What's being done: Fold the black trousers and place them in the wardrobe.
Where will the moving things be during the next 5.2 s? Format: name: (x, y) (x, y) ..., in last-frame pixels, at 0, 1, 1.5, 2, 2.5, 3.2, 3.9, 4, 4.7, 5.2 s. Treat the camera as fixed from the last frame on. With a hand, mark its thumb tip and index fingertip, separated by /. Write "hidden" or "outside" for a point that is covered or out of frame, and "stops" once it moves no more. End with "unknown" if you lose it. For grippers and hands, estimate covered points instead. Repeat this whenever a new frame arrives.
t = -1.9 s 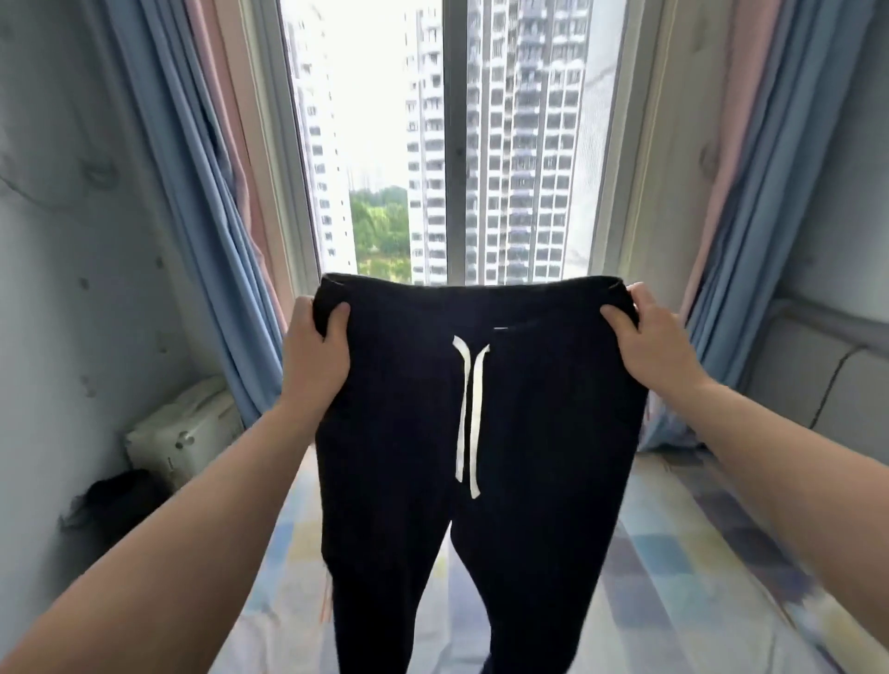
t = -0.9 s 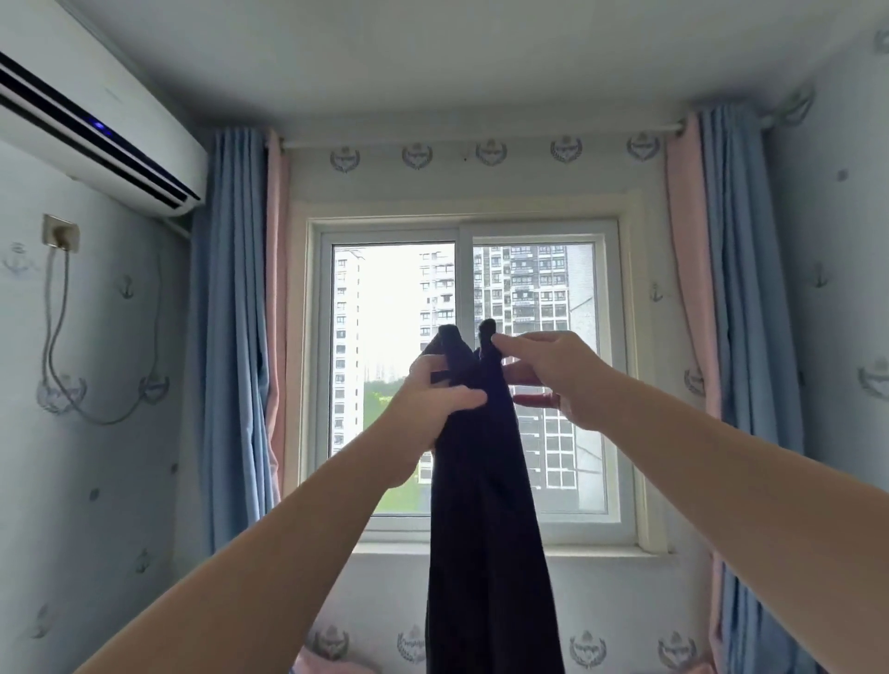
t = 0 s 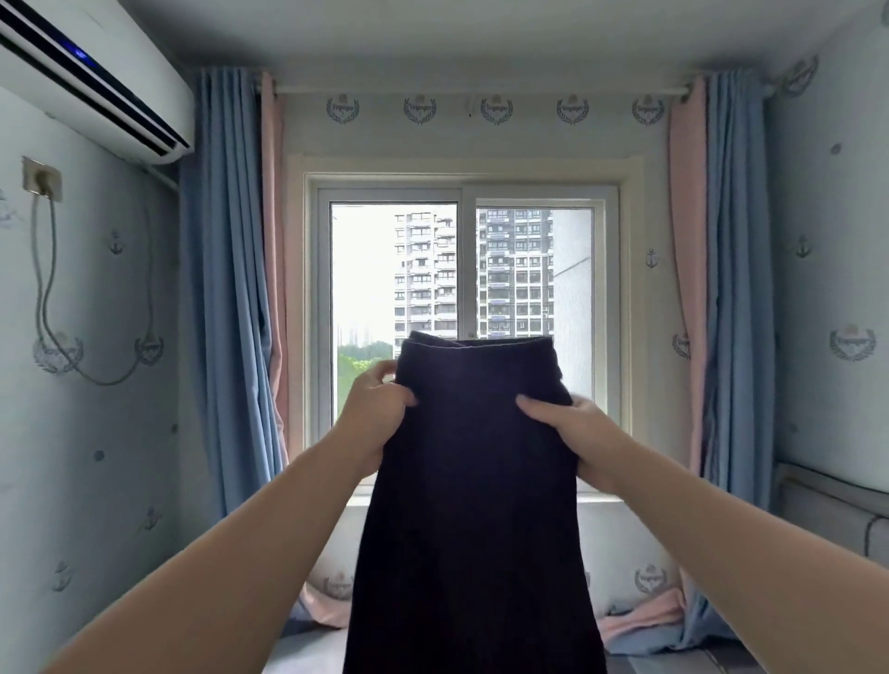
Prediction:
black trousers with white drawstring: (475, 521) outside outside outside outside outside outside outside outside outside
left hand: (409, 411)/(420, 369) outside/(36, 584) outside outside outside outside unknown
right hand: (515, 407)/(512, 404) (696, 528)/(660, 535) outside outside outside outside outside outside unknown

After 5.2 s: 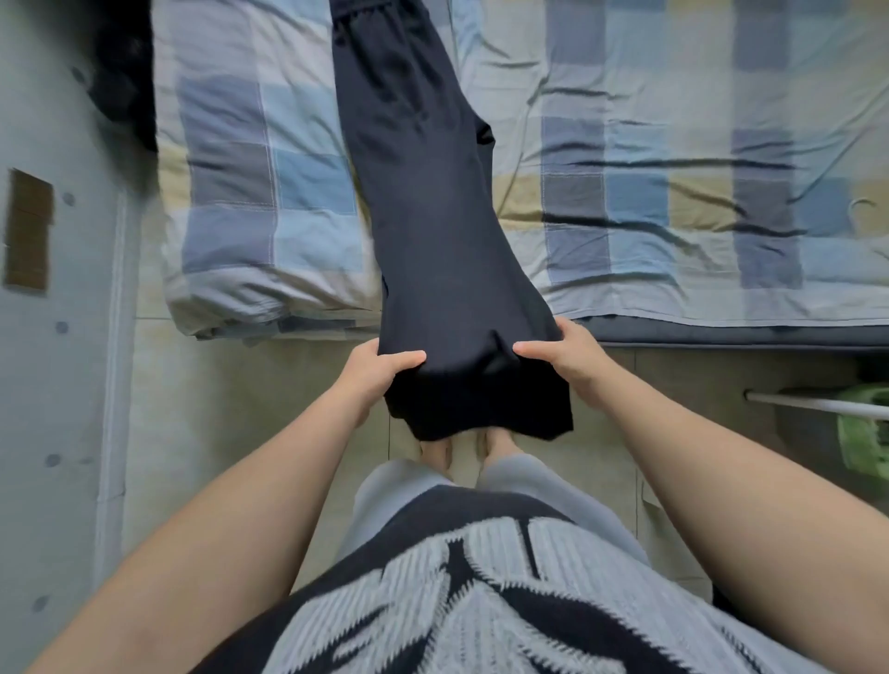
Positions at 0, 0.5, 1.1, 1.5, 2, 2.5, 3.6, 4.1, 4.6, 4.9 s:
black trousers with white drawstring: (442, 236) (440, 235) (434, 346) (433, 344) (430, 260) (430, 241) (417, 247) (419, 239) (428, 269) (431, 277)
left hand: (423, 357)/(415, 344) (401, 419)/(404, 417) (387, 631)/(394, 630) (389, 615)/(390, 610) (347, 356)/(355, 361) (332, 127)/(339, 141) (403, 253)/(362, 237) (410, 292)/(396, 295) (414, 330)/(412, 339) (401, 325)/(400, 332)
right hand: (515, 351)/(518, 329) (528, 410)/(528, 406) (551, 624)/(548, 618) (562, 608)/(558, 593) (531, 343)/(523, 347) (486, 110)/(482, 118) (451, 238)/(483, 236) (459, 274)/(476, 289) (482, 318)/(488, 325) (496, 302)/(499, 304)

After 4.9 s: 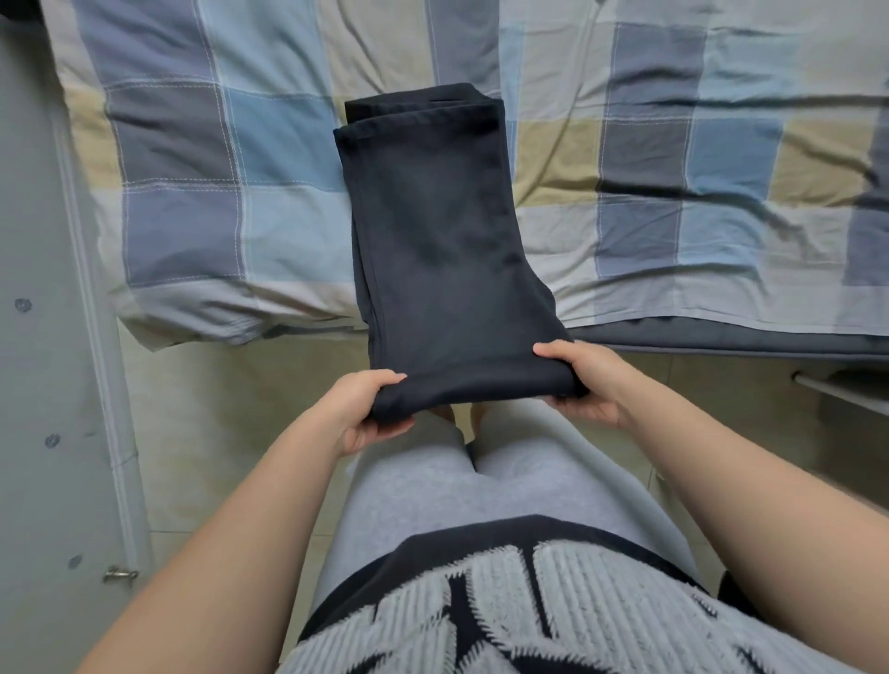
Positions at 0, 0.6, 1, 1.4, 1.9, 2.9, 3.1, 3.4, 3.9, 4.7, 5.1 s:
black trousers with white drawstring: (447, 257) (441, 174) (429, 158) (434, 167) (460, 191) outside outside outside outside outside outside
left hand: (408, 379)/(407, 380) (352, 93)/(355, 102) (415, 180)/(367, 132) (408, 165)/(363, 172) (430, 181)/(418, 221) outside outside outside outside outside outside
right hand: (532, 353)/(535, 351) (505, 77)/(502, 78) (446, 179)/(459, 128) (475, 155)/(485, 166) (509, 149)/(503, 189) outside outside outside outside outside outside

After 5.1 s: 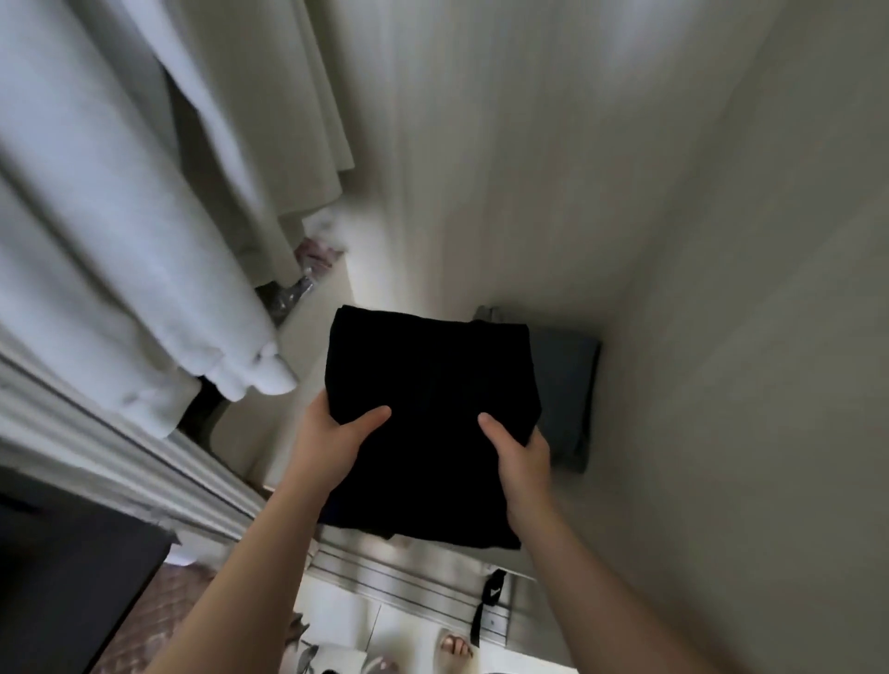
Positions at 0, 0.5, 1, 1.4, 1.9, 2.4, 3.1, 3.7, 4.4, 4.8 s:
black trousers with white drawstring: (431, 424) (504, 368) (530, 359) (527, 364) (529, 375) (529, 375) (529, 375) (529, 375) hidden hidden
left hand: (389, 411)/(369, 387) (479, 355)/(466, 335) (515, 345)/(507, 317) (515, 349)/(507, 322) (489, 408)/(489, 379) (418, 444)/(414, 431) outside outside unknown
right hand: (480, 418)/(495, 402) (542, 370)/(560, 365) (540, 361)/(558, 336) (535, 370)/(558, 351) (519, 424)/(536, 397) (444, 435)/(458, 412) (280, 624)/(257, 645) outside unknown

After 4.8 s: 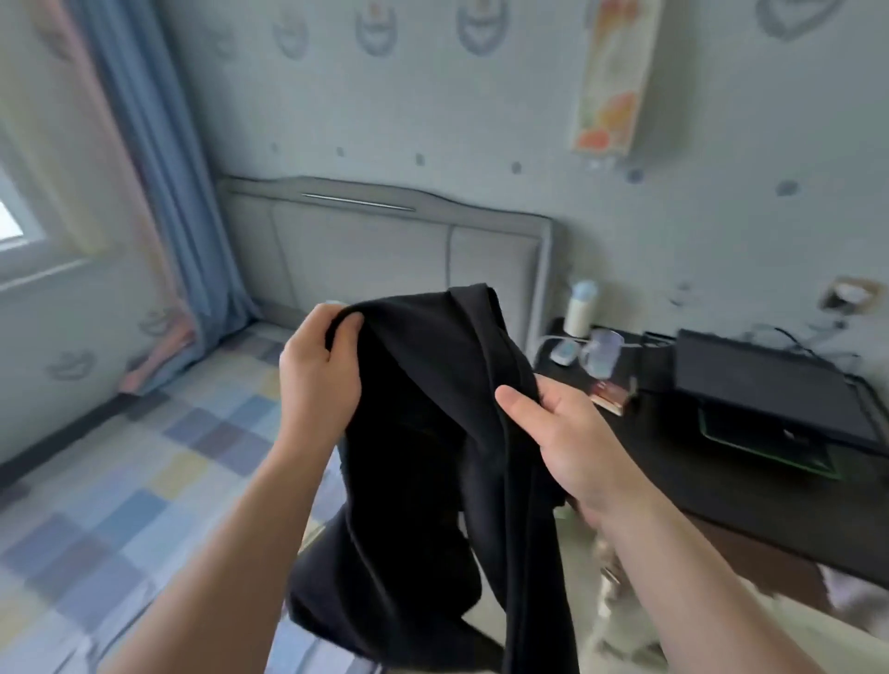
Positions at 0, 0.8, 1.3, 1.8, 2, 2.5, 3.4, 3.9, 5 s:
black trousers with zipper and button: (431, 459) (34, 587) (75, 612) (113, 597) (102, 563) (61, 561) (24, 598) (32, 571) (85, 572)
left hand: (352, 315)/(361, 330) (33, 522)/(57, 531) (3, 625)/(17, 615) (18, 608)/outside (116, 554)/(50, 539) (14, 580)/(9, 578) outside (88, 577)/(79, 587) (44, 548)/(19, 565)
right hand: (501, 385)/(480, 391) (73, 466)/(61, 476) (70, 535)/(94, 528) (140, 562)/(151, 560) (118, 532)/(131, 528) (50, 544)/(48, 512) (49, 558)/(64, 566) outside (17, 502)/(44, 520)

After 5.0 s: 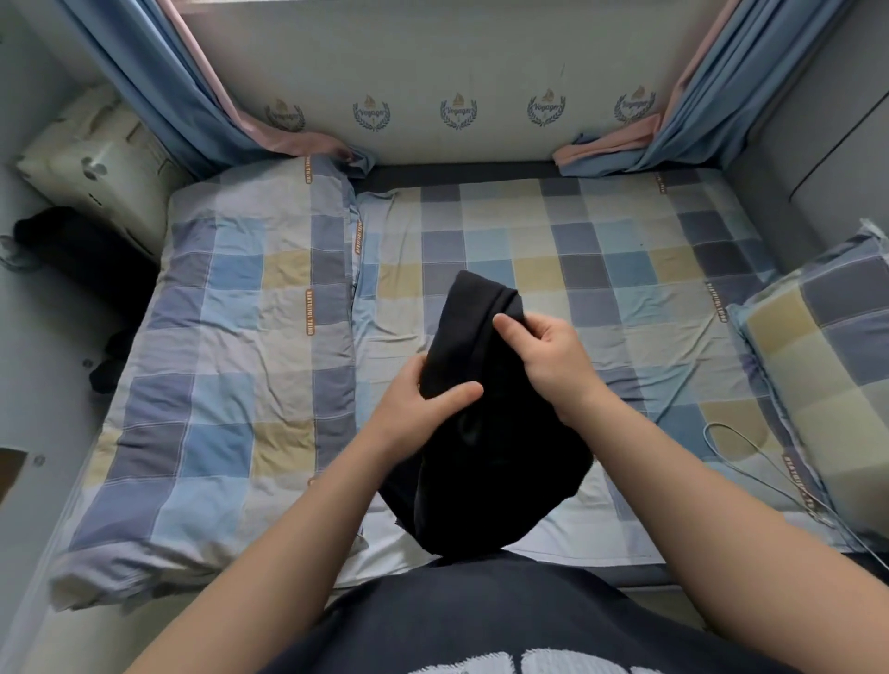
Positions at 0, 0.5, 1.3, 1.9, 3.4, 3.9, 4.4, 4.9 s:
black trousers with zipper and button: (486, 431) (446, 432) (470, 435) (486, 455) (451, 455) (447, 415) (435, 212) outside
left hand: (481, 386)/(456, 362) (416, 368)/(424, 367) (408, 357)/(382, 347) (394, 392)/(414, 375) (310, 475)/(323, 466) (314, 398)/(317, 382) outside/(162, 28) outside
right hand: (493, 316)/(492, 340) (477, 384)/(489, 348) (519, 364)/(512, 373) (491, 419)/(490, 413) (603, 426)/(591, 417) (579, 381)/(572, 364) outside/(662, 0) outside

